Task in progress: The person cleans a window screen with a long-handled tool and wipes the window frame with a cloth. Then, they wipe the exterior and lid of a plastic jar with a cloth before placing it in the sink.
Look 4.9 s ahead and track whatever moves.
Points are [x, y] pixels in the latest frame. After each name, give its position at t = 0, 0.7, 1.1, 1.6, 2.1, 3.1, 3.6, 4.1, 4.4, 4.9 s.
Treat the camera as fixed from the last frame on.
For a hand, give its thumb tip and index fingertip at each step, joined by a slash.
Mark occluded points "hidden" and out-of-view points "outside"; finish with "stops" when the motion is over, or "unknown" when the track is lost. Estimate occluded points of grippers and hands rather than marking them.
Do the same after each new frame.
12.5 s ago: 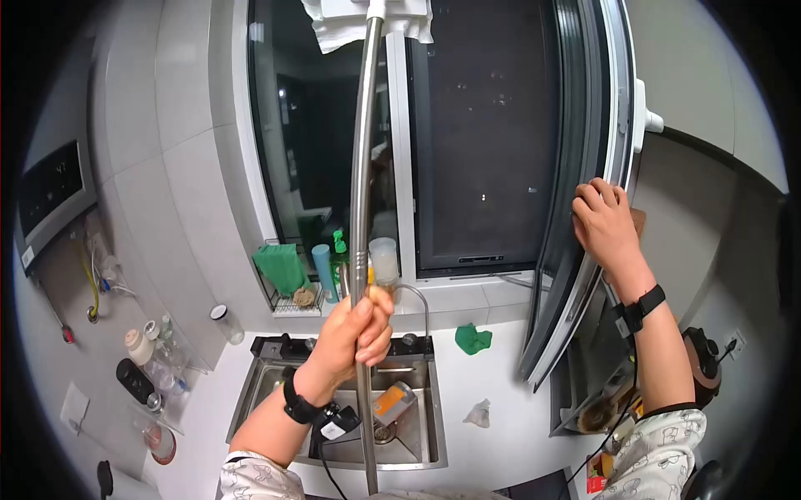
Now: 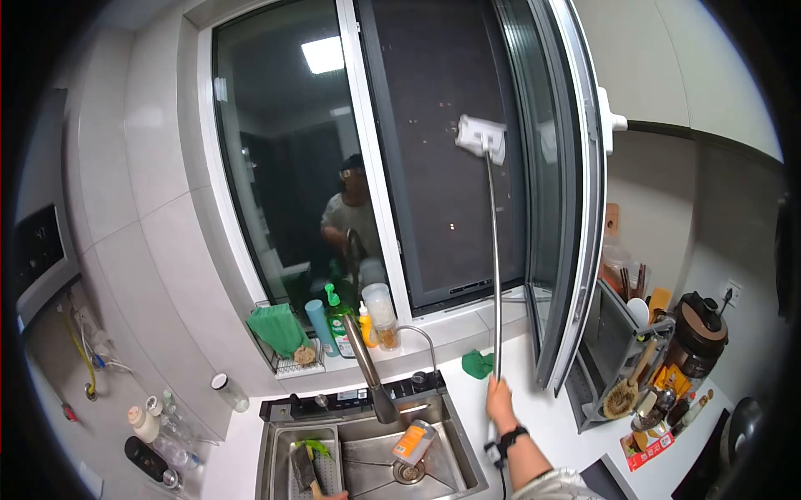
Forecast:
long-handled flat mop with white cloth pad: [496, 256] [514, 262] [490, 235] [471, 248] [464, 225] [483, 285] [489, 307] [492, 309] [486, 295] [504, 285]
left hand: outside/[347, 492] [532, 332]/[524, 338] [513, 290]/[514, 303] [508, 322]/[502, 331] [490, 275]/[486, 287] unknown
right hand: [491, 387]/[492, 394] [525, 410]/[529, 410] [528, 415]/[514, 427] [531, 427]/[529, 447] [509, 389]/[508, 415] unknown

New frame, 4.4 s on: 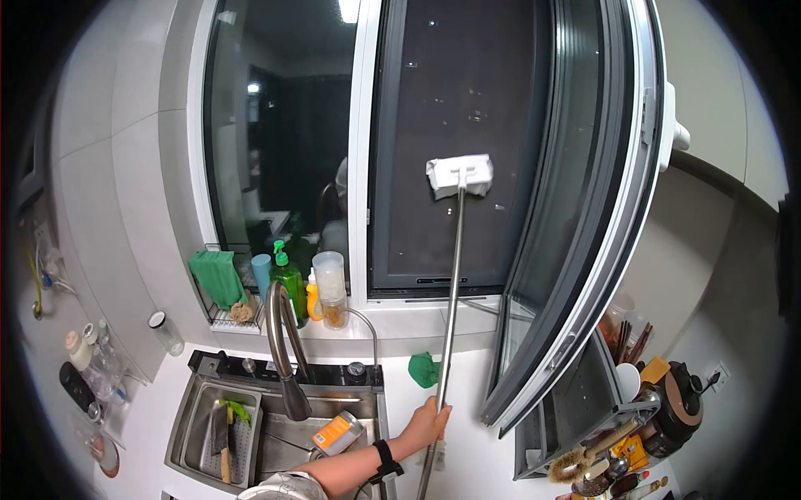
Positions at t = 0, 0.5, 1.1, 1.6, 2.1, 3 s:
long-handled flat mop with white cloth pad: [453, 300] [476, 295] [470, 290] [482, 276] [480, 252] [480, 349]
left hand: [452, 407]/[442, 413] [483, 382]/[472, 388] [465, 368]/[452, 371] [469, 391]/[458, 386] [461, 369]/[453, 365] [470, 475]/[460, 477]
right hand: [416, 496]/outside [456, 499]/outside [422, 481]/[405, 494] [440, 459]/[419, 484] [434, 434]/[414, 461] outside

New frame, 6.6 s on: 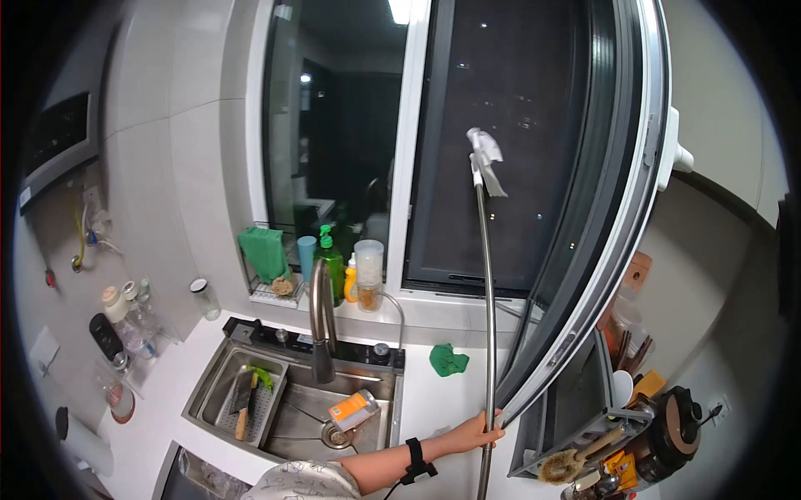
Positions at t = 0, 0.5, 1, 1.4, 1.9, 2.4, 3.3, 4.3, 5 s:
long-handled flat mop with white cloth pad: hidden [468, 330] [479, 279] [506, 270] [502, 264] [478, 249] [488, 179] [469, 222] [493, 235]

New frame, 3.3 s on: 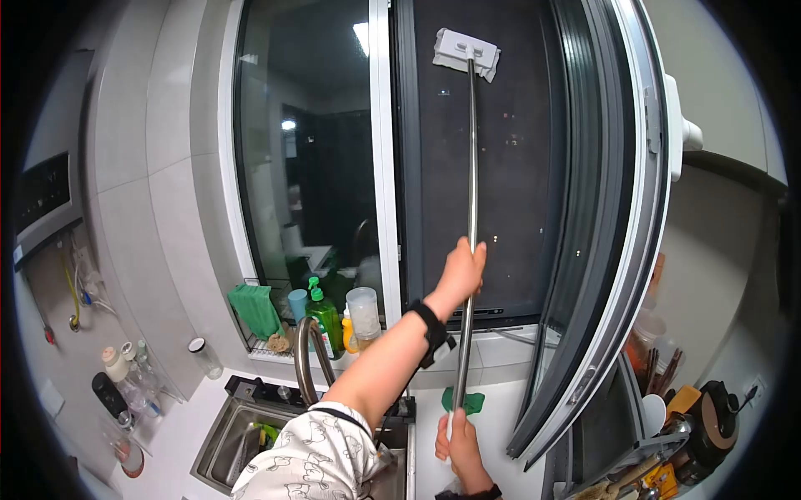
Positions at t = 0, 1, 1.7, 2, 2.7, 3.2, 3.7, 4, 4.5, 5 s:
long-handled flat mop with white cloth pad: [473, 206] [460, 256] [489, 267] [511, 194] [522, 220] [518, 217] [502, 281] [463, 316] [432, 360] [311, 377]
left hand: [485, 253]/[475, 265] [476, 330]/[466, 335] [493, 343]/[480, 338] [519, 272]/[500, 250] [516, 323]/[504, 303] [510, 317]/[499, 299] [475, 398]/[466, 379] [431, 441]/[422, 420] [418, 431]/[411, 434] [241, 476]/[254, 446]
right hand: [460, 416]/[440, 435] [440, 483]/[444, 476] [445, 485]/[439, 476] [488, 378]/[470, 373] [490, 407]/[464, 422] [489, 398]/[462, 420] [443, 469]/[418, 485] outside outside [252, 482]/[225, 488]

